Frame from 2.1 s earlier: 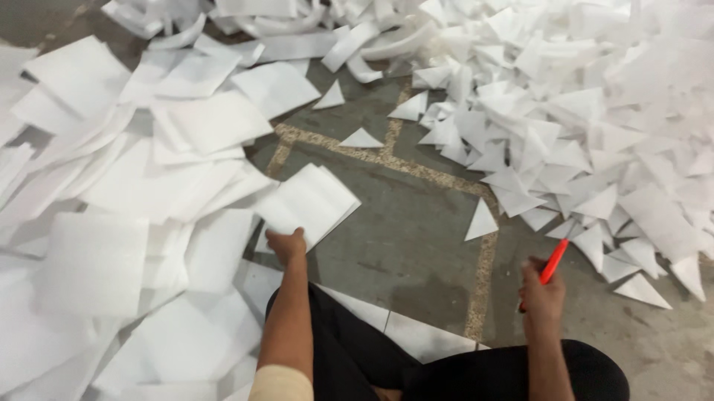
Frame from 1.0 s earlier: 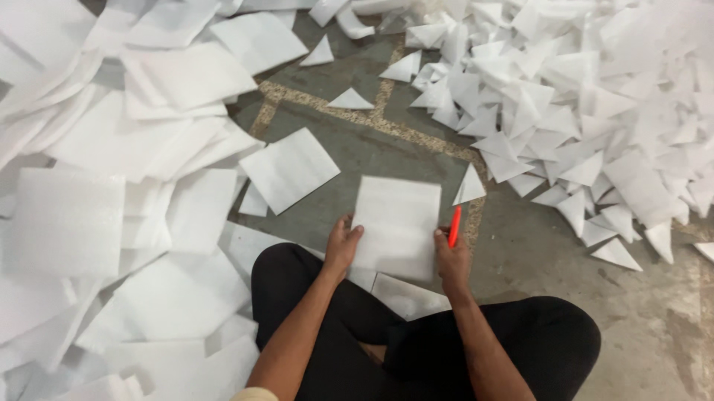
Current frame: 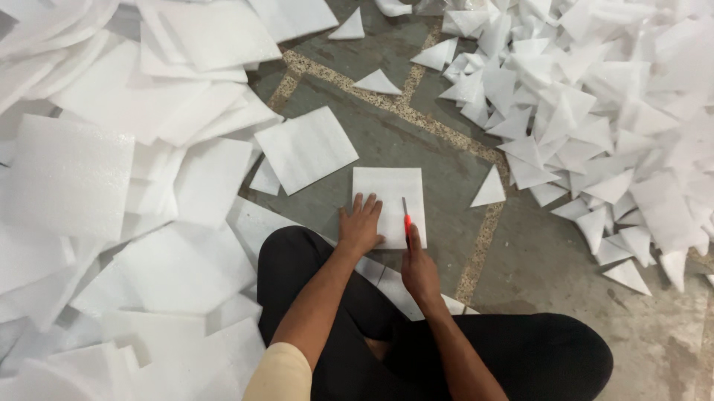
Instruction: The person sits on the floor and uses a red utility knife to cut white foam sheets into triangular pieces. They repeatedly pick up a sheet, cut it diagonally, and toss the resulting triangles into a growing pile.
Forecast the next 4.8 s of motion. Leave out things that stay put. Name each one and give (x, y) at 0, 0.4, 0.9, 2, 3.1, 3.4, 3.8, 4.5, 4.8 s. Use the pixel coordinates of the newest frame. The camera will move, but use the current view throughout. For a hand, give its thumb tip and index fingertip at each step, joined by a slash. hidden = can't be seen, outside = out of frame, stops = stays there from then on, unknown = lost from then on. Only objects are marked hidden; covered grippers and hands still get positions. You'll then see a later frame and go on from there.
red utility knife: (407, 225) (398, 191) (395, 187) (429, 224) (564, 241) (464, 228) (394, 222) (391, 208) (398, 271)
left hand: (382, 241)/(379, 201) (380, 243)/(379, 200) (380, 245)/(378, 200) (382, 239)/(386, 208) (373, 237)/(386, 223) (375, 226)/(384, 214) (371, 218)/(376, 203) (373, 223)/(376, 200) (377, 229)/(374, 198)
right hand: (406, 254)/(416, 224) (398, 215)/(403, 189) (394, 210)/(397, 186) (418, 232)/(424, 234) (548, 241)/(552, 235) (452, 241)/(463, 225) (392, 251)/(400, 221) (390, 233)/(393, 206) (401, 299)/(404, 267)

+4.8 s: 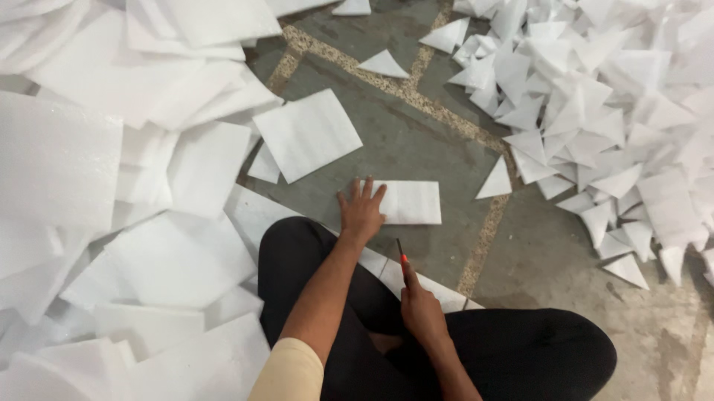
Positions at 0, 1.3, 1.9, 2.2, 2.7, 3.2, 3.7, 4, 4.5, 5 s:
red utility knife: (404, 262) (417, 251) (397, 188) (394, 184) (435, 246) (434, 225) (447, 228) (435, 232) (625, 215) (499, 232)
square white foam sheet: (398, 203) (407, 195) (408, 205) (409, 207) (412, 208) (410, 230) (413, 228) (407, 232) hidden hidden
square white foam sheet: (308, 135) (308, 135) (308, 135) (308, 135) (308, 135) (308, 135) (308, 135) (308, 135) (324, 128) (394, 147)
left hand: (382, 218)/(380, 186) (398, 232)/(401, 215) (380, 206)/(379, 192) (380, 206)/(380, 190) (384, 210)/(382, 193) (411, 222)/(402, 197) (398, 218)/(393, 197) (399, 198)/(407, 193) (321, 152)/(277, 147) (375, 177)/(380, 163)
right hand: (406, 291)/(410, 259) (416, 281)/(424, 249) (397, 214)/(402, 184) (394, 208)/(398, 180) (430, 267)/(438, 257) (432, 234)/(424, 241) (435, 232)/(428, 241) (416, 242)/(418, 241) (627, 203)/(610, 202) (481, 247)/(487, 231)

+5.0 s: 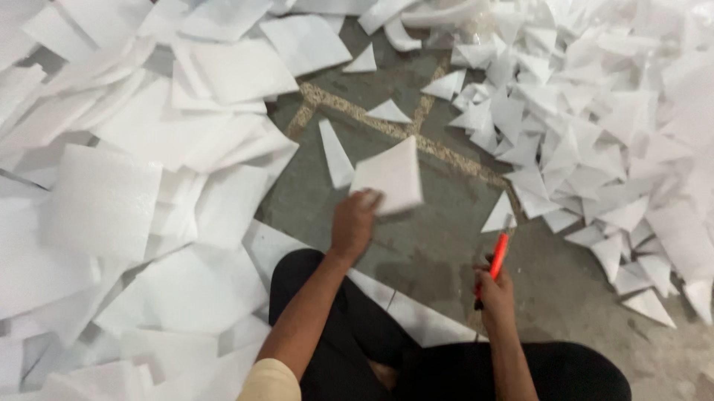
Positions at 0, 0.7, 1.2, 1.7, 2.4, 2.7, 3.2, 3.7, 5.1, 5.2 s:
red utility knife: (498, 258) (430, 257) (404, 212) (397, 198) (426, 276) (433, 234) (546, 272) (399, 235) (391, 226) (390, 222)
square white foam sheet: (387, 180) (390, 214) (389, 219) (386, 217) (389, 218) (392, 219) (387, 212) (395, 226) (401, 213) (401, 212)
left hand: (372, 209)/(376, 196) (330, 197)/(322, 185) (386, 251)/(382, 214) (385, 252)/(382, 215) (388, 251)/(383, 215) (389, 255)/(390, 221) (378, 237)/(386, 234) (379, 233)/(385, 222) (374, 232)/(377, 219) (373, 231)/(376, 219)
right hand: (481, 273)/(486, 258) (426, 272)/(439, 252) (404, 237)/(408, 211) (397, 218)/(399, 195) (425, 301)/(431, 285) (420, 242)/(424, 248) (537, 258)/(540, 260) (398, 263)/(405, 234) (392, 250)/(393, 221) (391, 247)/(392, 220)

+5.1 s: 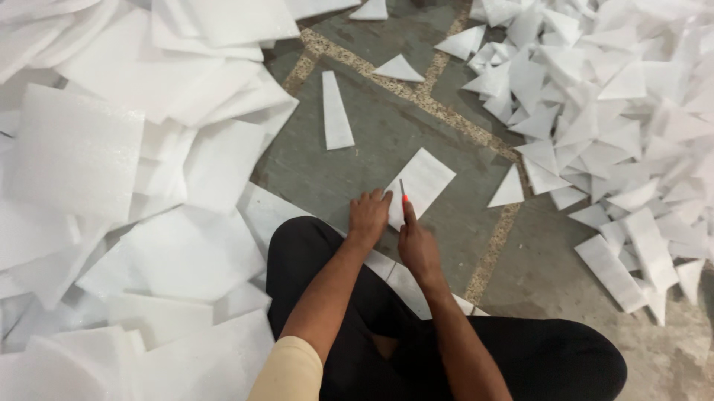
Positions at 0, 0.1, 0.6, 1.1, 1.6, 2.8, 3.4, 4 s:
red utility knife: (405, 202) (403, 197) (412, 272) (413, 235) (403, 190) (456, 230) (473, 231) (561, 207)
square white foam sheet: (415, 188) (415, 187) (415, 189) (394, 212) (411, 211) (422, 228) (436, 236) (552, 168)
left hand: (384, 206)/(388, 192) (384, 205)/(387, 193) (389, 209)/(392, 200) (368, 210)/(366, 205) (385, 208)/(386, 186) (414, 225)/(406, 200) (398, 224)/(397, 201) (340, 171)/(321, 149)
right hand: (403, 227)/(407, 197) (402, 223)/(405, 195) (415, 298)/(420, 266) (412, 265)/(421, 234) (400, 216)/(406, 188) (444, 234)/(441, 240) (450, 238)/(446, 244) (587, 194)/(565, 196)

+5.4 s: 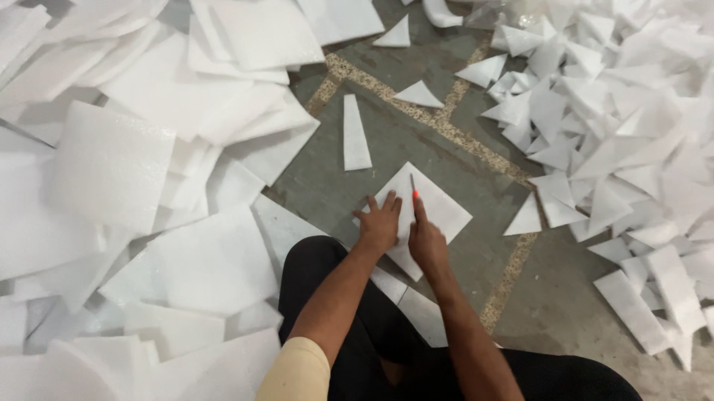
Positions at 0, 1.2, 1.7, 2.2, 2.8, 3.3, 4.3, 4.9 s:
red utility knife: (416, 197) (426, 271) (414, 176) (417, 254) (415, 213) (416, 214) (418, 201) (422, 262)
square white foam sheet: (413, 219) (408, 204) (412, 216) (409, 211) (410, 213) stops
left hand: (393, 240)/(398, 199) (394, 226)/(392, 215) (397, 247)/(395, 199) (398, 242)/(394, 194) (399, 237)/(395, 197) (400, 238)/(396, 197) (397, 233)/(402, 202) (401, 232)/(403, 200)
right hand: (413, 226)/(420, 195) (426, 299)/(431, 267) (412, 200)/(417, 175) (420, 276)/(422, 253) (414, 237)/(420, 211) (418, 237)/(420, 213) (415, 226)/(421, 201) (420, 286)/(428, 256)

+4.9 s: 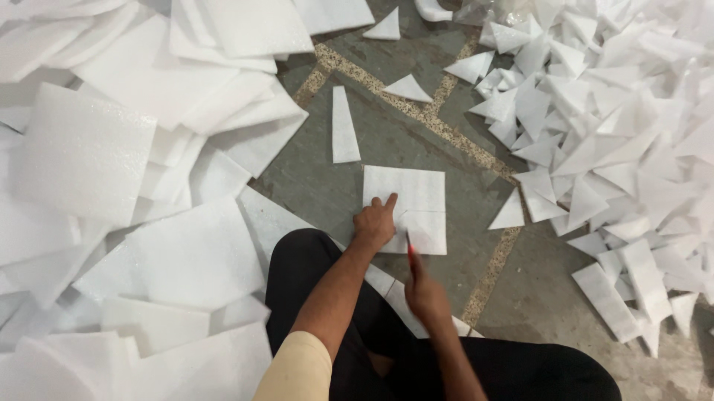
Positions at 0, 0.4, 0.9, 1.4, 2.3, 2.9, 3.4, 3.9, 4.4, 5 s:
red utility knife: (412, 254) (458, 240) (454, 230) (444, 244) (432, 285) (448, 283) (550, 293) (482, 272) (468, 272) (478, 271)
square white foam sheet: (405, 209) (417, 214) (422, 227) (413, 237) (413, 296) (424, 318) hidden hidden hidden hidden
tapered white foam strip: (344, 126) (344, 126) (344, 126) (344, 126) (344, 126) (344, 126) (344, 126) (344, 126) (344, 126) (366, 21)
white foam sheet: hidden hidden hidden hidden hidden hidden hidden (238, 89) (256, 57) hidden
left hand: (391, 224)/(393, 192) (398, 231)/(401, 202) (422, 221)/(412, 199) (406, 217)/(401, 202) (412, 309)/(408, 261) (439, 314)/(439, 278) (669, 232)/outside (268, 114)/(255, 84) (247, 107)/(250, 80) (351, 66)/(359, 55)
right hand: (410, 278)/(417, 248) (452, 254)/(457, 247) (445, 230)/(435, 238) (421, 256)/(422, 251) (424, 315)/(430, 279) (451, 292)/(459, 278) (538, 287)/(531, 276) (466, 277)/(470, 268) (458, 281)/(465, 270) (468, 277)/(473, 270)

